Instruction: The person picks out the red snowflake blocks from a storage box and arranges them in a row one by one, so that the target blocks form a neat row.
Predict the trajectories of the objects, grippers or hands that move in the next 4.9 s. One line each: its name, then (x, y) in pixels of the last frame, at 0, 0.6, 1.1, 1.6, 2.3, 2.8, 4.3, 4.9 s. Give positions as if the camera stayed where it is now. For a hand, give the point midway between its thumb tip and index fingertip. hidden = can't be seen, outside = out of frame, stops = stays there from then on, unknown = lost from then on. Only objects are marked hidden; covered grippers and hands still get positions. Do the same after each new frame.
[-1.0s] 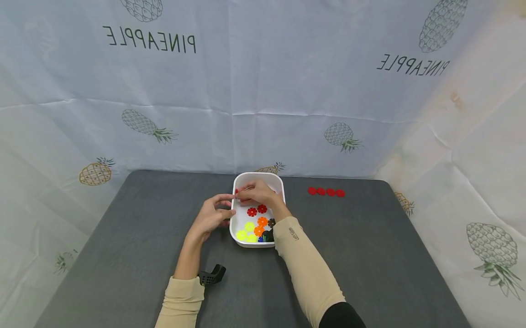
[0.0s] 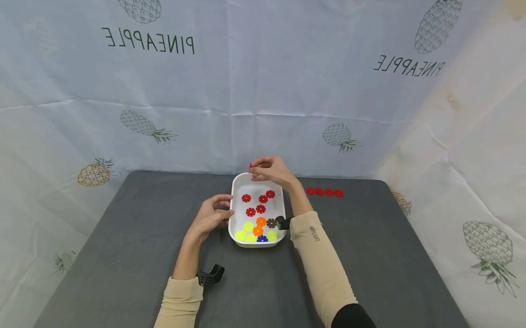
red snowflake block: (251, 166) (317, 167) (349, 185) (349, 195) (347, 193) hidden (348, 194) (348, 194)
right hand: (250, 170) (317, 171) (352, 189) (357, 193) (351, 186) (308, 169) (241, 196) (238, 195)

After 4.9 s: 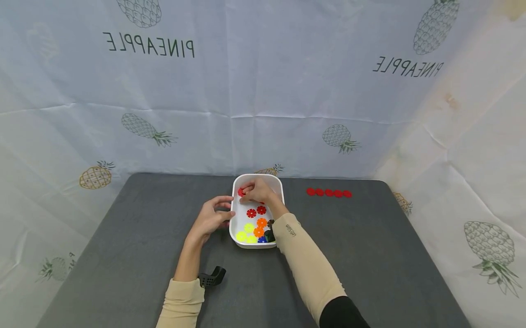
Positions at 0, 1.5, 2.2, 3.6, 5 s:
red snowflake block: (242, 192) (239, 194) (237, 191) (248, 172) (311, 201)
right hand: (239, 196) (237, 198) (234, 195) (247, 176) (316, 202)

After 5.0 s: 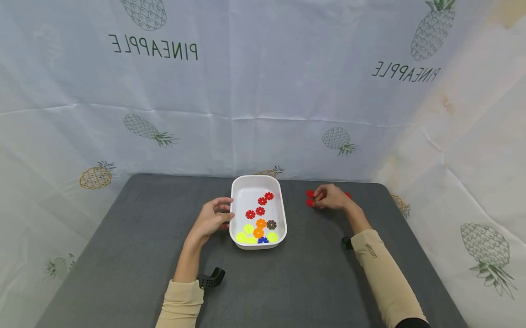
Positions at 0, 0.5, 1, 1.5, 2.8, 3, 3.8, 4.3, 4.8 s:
red snowflake block: (251, 214) (251, 214) (251, 214) (251, 214) (237, 203) (237, 202) (236, 203) (237, 198) (250, 182)
right hand: (315, 203) (296, 190) (257, 184) (241, 200) (235, 207) (235, 208) (234, 210) (235, 206) (249, 188)

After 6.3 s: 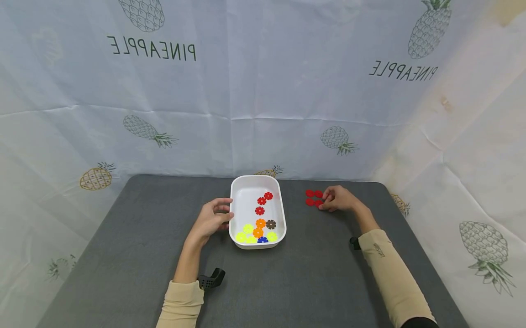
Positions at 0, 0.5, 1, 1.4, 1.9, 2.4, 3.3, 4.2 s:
red snowflake block: (261, 200) (261, 200) (261, 200) (261, 200) (261, 200) (258, 199) (243, 199) (241, 193)
right hand: (324, 205) (317, 200) (280, 188) (249, 185) (248, 195) (248, 194) (243, 199) (240, 196)

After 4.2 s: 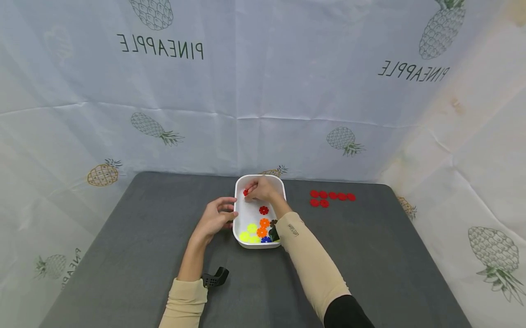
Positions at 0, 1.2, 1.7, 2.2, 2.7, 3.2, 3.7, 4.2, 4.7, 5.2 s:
red snowflake block: (246, 192) (245, 193) (241, 194) (240, 195) (239, 197) (241, 195) (256, 179) (301, 179) (332, 196) (334, 203)
right hand: (245, 196) (246, 196) (239, 198) (238, 200) (238, 204) (239, 203) (255, 183) (301, 184) (334, 201) (338, 206)

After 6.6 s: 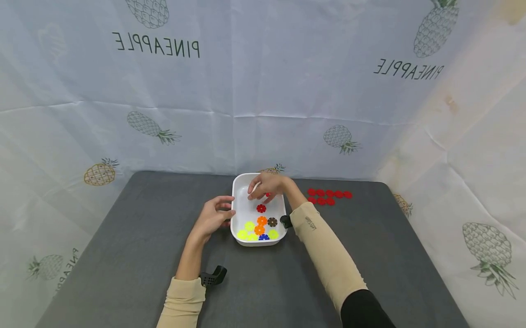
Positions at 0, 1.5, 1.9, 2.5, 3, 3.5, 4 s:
red snowflake block: (261, 208) (242, 193) (243, 190) (239, 191) (239, 182) (274, 165) (316, 179)
right hand: (248, 198) (239, 197) (243, 194) (237, 196) (238, 186) (273, 169) (316, 183)

